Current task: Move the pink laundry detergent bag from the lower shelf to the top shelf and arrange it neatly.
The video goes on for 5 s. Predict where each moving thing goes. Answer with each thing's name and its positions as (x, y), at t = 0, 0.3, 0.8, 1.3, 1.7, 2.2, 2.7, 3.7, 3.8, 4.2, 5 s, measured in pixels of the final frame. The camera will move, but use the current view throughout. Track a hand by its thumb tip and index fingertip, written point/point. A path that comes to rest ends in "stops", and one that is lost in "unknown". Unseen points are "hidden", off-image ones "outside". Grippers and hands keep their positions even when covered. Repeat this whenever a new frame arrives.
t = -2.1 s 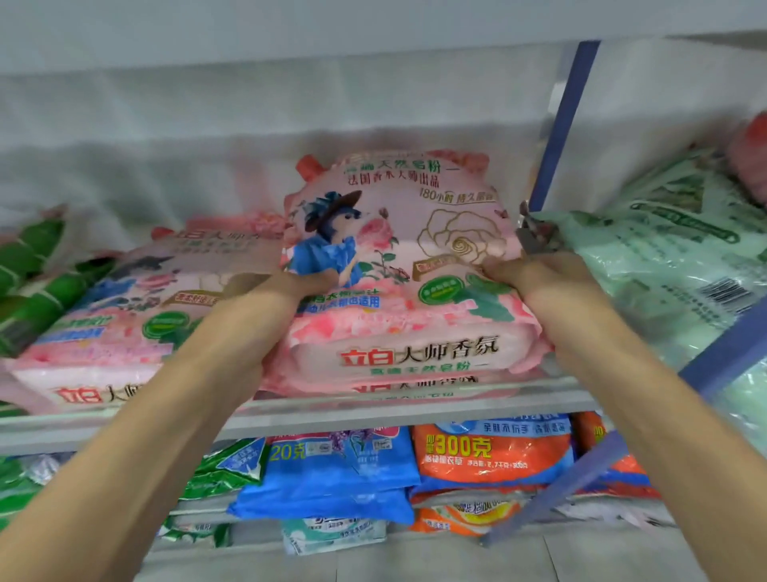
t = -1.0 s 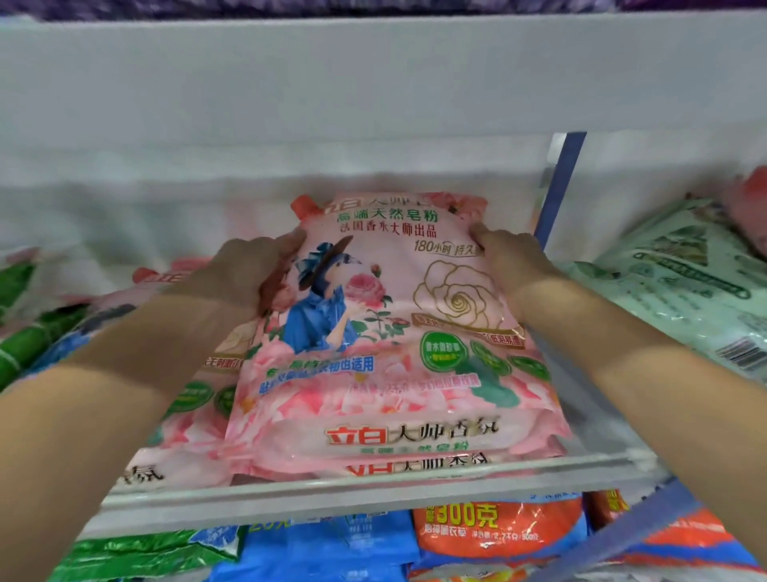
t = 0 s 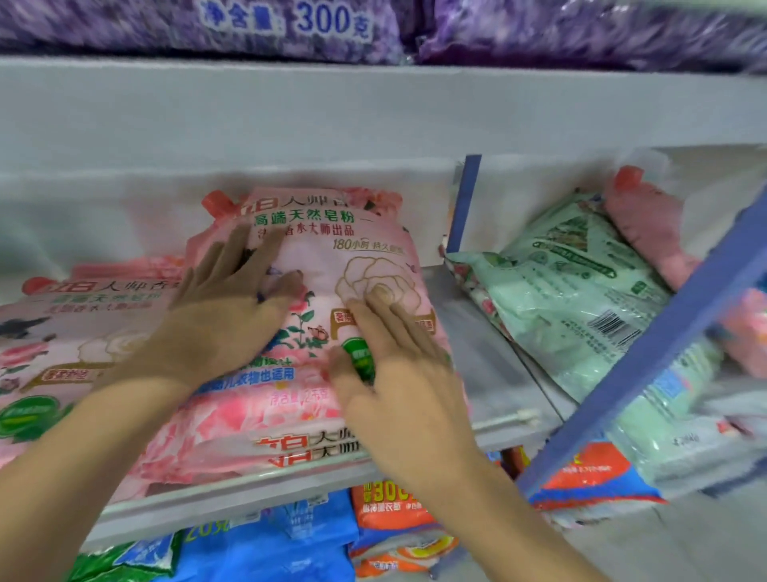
pink spouted detergent bag: (309, 312) (311, 310) (320, 325) stops
pink spouted detergent bag: (683, 258) (683, 258) (683, 258) (683, 258) (683, 258) (683, 258) (751, 313) (722, 358) (748, 386) outside outside
left hand: (301, 270)/(284, 217) (309, 346)/(275, 272) (246, 448)/(234, 379) unknown
right hand: (334, 349)/(344, 294) (364, 368)/(367, 327) (407, 425)/(413, 360) outside unknown

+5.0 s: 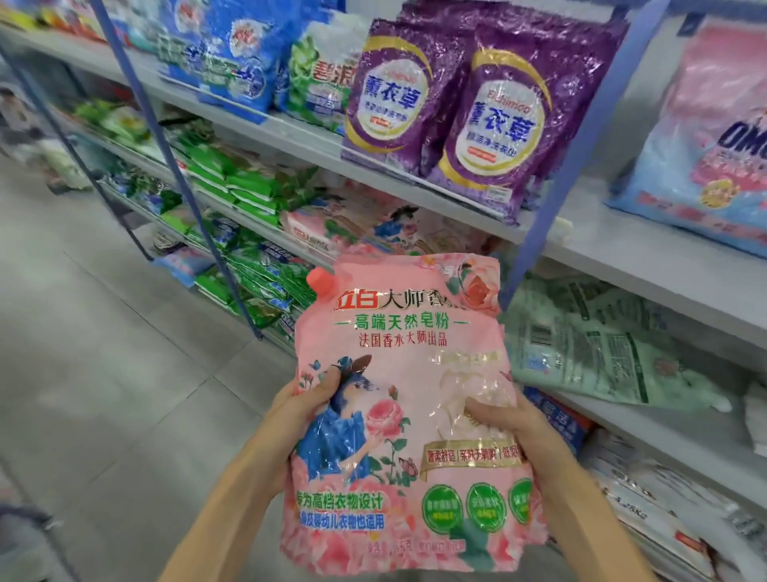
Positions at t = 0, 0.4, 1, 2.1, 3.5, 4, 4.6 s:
pink spouted detergent bag: (407, 412) (341, 349) (293, 296) (348, 252) (362, 234) (354, 231) (354, 231)
left hand: (342, 379)/(358, 383) (266, 310)/(274, 302) (224, 229)/(235, 235) (285, 194)/(292, 195) (305, 202)/(311, 176) (270, 228)/(286, 212) (289, 252)/(318, 238)
right hand: (464, 410)/(459, 369) (342, 328)/(356, 302) (259, 234)/(302, 241) (311, 220)/(326, 212) (316, 214)/(348, 202) (291, 237)/(327, 237) (324, 314)/(364, 332)

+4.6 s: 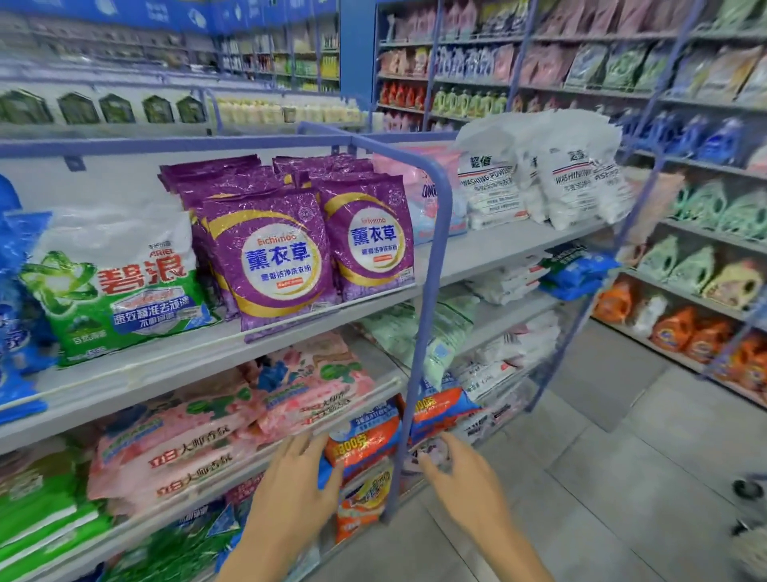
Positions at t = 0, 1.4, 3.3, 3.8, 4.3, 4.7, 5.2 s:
light green panda detergent bag: (422, 332) (422, 332) (464, 319) (516, 303) (502, 346) (458, 330) (449, 333)
left hand: (342, 453)/(328, 420) (488, 354)/(464, 337) (487, 304)/(477, 293) (530, 278)/(522, 281) (520, 322)/(496, 337) (433, 309)/(441, 311) (441, 324)/(430, 337)
right hand: (421, 451)/(437, 428) (516, 349)/(513, 349) unknown

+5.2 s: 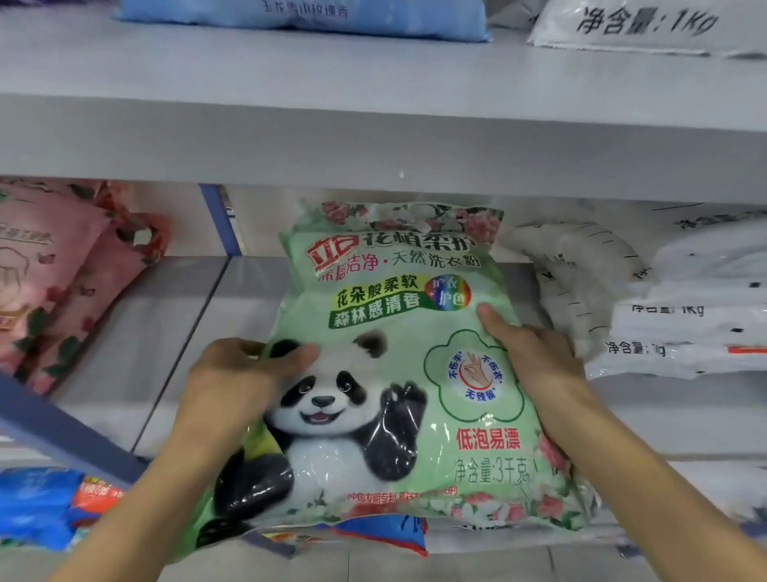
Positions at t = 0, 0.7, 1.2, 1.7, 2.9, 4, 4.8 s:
light green panda detergent bag: (395, 372) (386, 363) (390, 366) (369, 368) (381, 352) (303, 333) (303, 333)
left hand: (322, 347)/(287, 366) (316, 248)/(290, 288) (318, 246)/(297, 266) (310, 223)/(285, 238) (323, 506)/(299, 413) unknown
right hand: (477, 306)/(489, 339) (496, 315)/(497, 369) (495, 319)/(494, 372) (486, 325)/(489, 376) (432, 495)/(450, 401) unknown

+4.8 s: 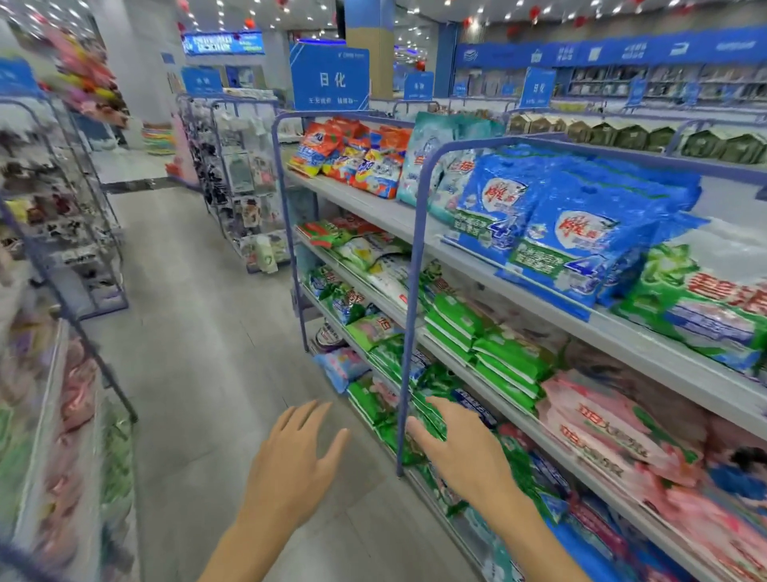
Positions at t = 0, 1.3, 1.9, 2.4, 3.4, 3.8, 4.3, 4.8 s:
green and white Ariel detergent bag: (431, 283) (431, 283) (439, 287) (411, 284) (389, 289) (451, 330) (553, 400) (685, 371)
left hand: (343, 426)/(328, 394) (383, 275)/(386, 272) (421, 280)/(415, 282) (390, 270)/(388, 272) (363, 240)/(368, 251) (409, 248)/(417, 246) (487, 285)/(514, 281) (619, 243)/(630, 244)
right hand: (410, 417)/(425, 405) (387, 285)/(402, 284) (419, 288)/(437, 298) (400, 284)/(417, 285) (365, 250)/(382, 261) (426, 280)/(437, 286) (537, 347)/(551, 347) (723, 300)/(728, 294)

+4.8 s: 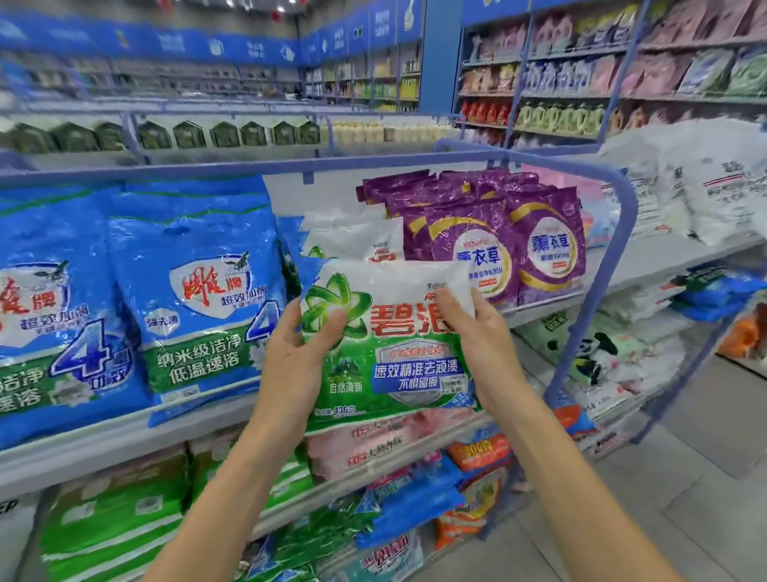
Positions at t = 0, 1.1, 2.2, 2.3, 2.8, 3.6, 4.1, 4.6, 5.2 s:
green and white Ariel detergent bag: (386, 342) (339, 312) (340, 286) (340, 286) (340, 286) hidden hidden hidden hidden
left hand: (345, 297)/(310, 281) (311, 248)/(309, 241) (329, 364)/(296, 338) (290, 420)/(254, 405) unknown
right hand: (438, 293)/(436, 287) (399, 238)/(393, 231) (393, 336)/(408, 292) (372, 364)/(381, 318) outside unknown

